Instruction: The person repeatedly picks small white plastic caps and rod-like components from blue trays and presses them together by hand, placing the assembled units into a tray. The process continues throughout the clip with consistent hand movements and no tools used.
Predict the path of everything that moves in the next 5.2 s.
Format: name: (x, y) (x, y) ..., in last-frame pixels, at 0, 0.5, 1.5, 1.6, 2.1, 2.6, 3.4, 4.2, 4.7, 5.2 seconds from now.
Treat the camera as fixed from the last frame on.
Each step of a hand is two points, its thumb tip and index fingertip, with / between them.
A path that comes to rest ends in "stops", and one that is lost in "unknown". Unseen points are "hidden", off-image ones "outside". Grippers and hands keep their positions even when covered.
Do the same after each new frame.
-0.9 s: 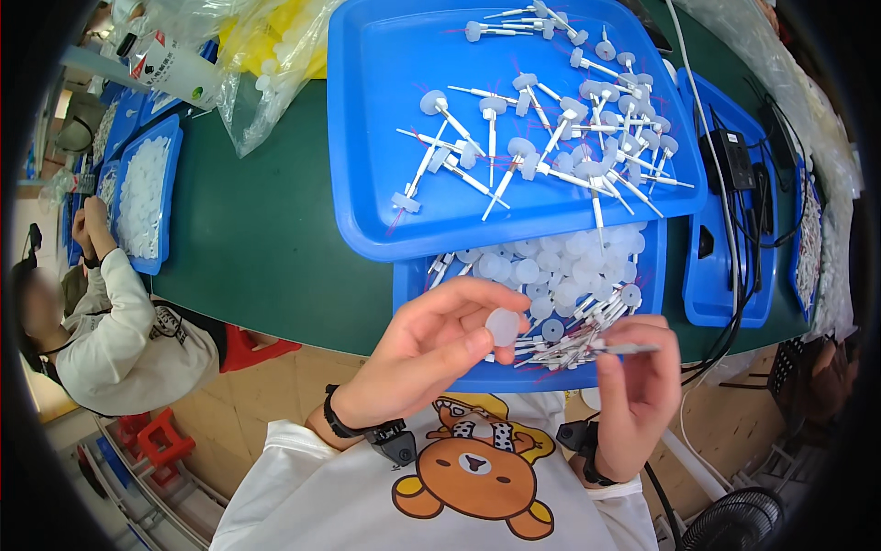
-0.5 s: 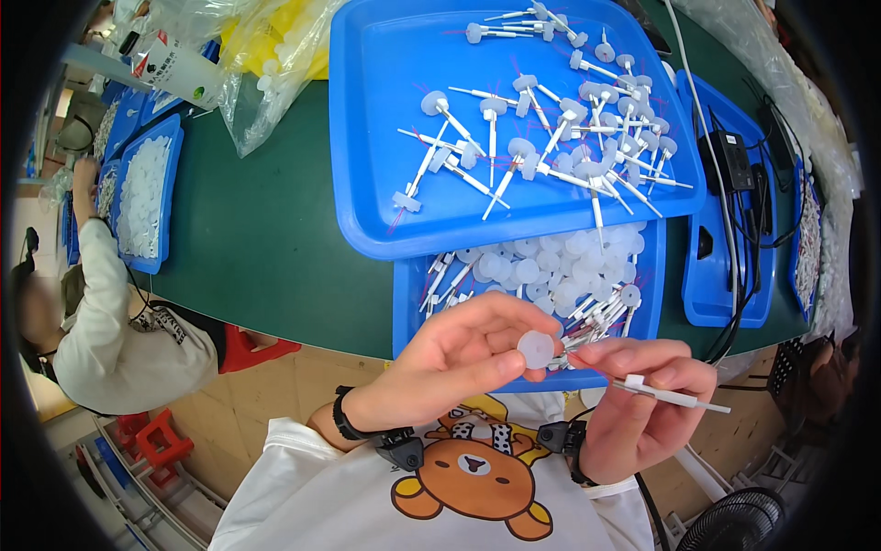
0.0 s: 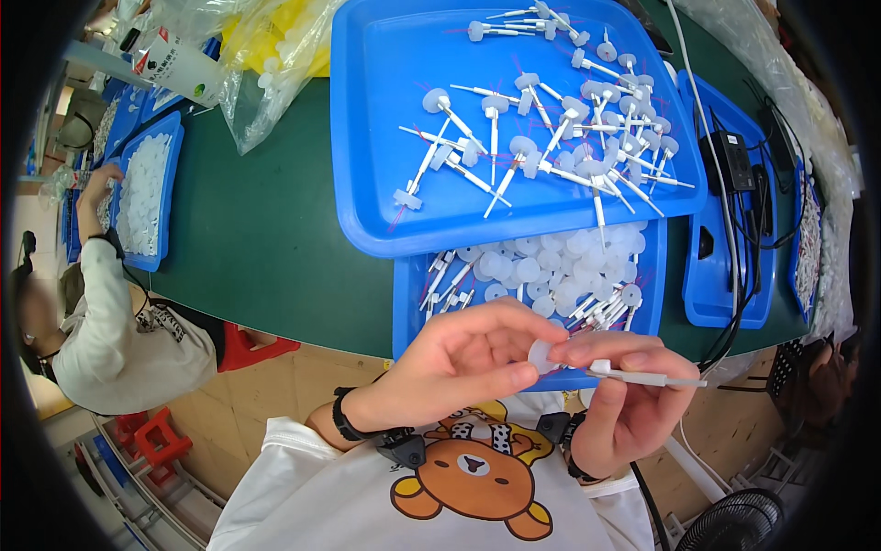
translucent white round cap: (541, 357) (543, 364) (527, 368) (514, 364) (394, 213) stops
white rod with red wires: (641, 377) (597, 377) (580, 368) (567, 361) (430, 214) stops
translucent white round cap: hidden hidden (497, 295) (497, 295) (497, 295) (497, 295) (493, 307) (522, 359) (527, 364) (557, 406)
white rod with red wires: hidden hidden hidden hidden hidden (529, 311) (591, 327) (601, 366) (592, 398) (624, 427)
left hand: (529, 382)/(558, 331) (527, 398)/(546, 342) (520, 392)/(528, 350) (507, 380)/(508, 337) (433, 296)/(429, 252) (487, 287)/(498, 247) (492, 316)/(489, 294) (510, 385)/(520, 336) (518, 387)/(525, 342) (544, 418)/(558, 381)
right hand: (590, 378)/(627, 357) (553, 376)/(583, 359) (531, 386)/(557, 356) (525, 376)/(558, 334) (520, 325)/(539, 313) (533, 344)/(546, 334) (556, 344)/(581, 314) (541, 373)/(578, 347) (542, 391)/(572, 369) (568, 423)/(600, 413)

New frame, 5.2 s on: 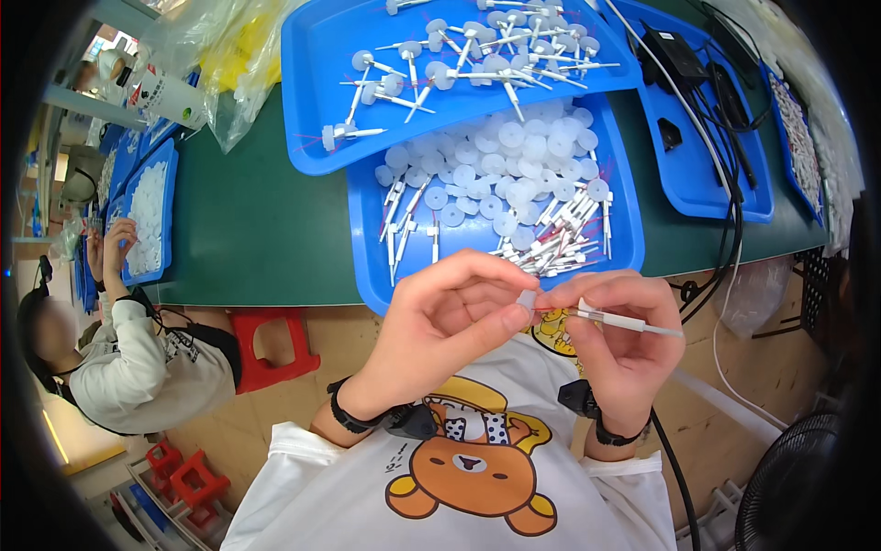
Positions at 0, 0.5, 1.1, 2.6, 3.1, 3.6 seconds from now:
translucent white round cap: (526, 300) (538, 334) (484, 347) (339, 107) stops
white rod with red wires: (622, 321) (601, 330) (501, 348) (364, 112) stops
left hand: (520, 327)/(525, 279) (532, 356)/(542, 317) (491, 365)/(485, 332) (351, 169)/(324, 131) (448, 334)/(459, 323) (384, 322)/(340, 312)
right hand: (554, 332)/(582, 302) (541, 345)/(562, 327) (514, 359)/(521, 334) (546, 382)/(538, 372) (529, 412)/(536, 397) (505, 331)/(504, 325)

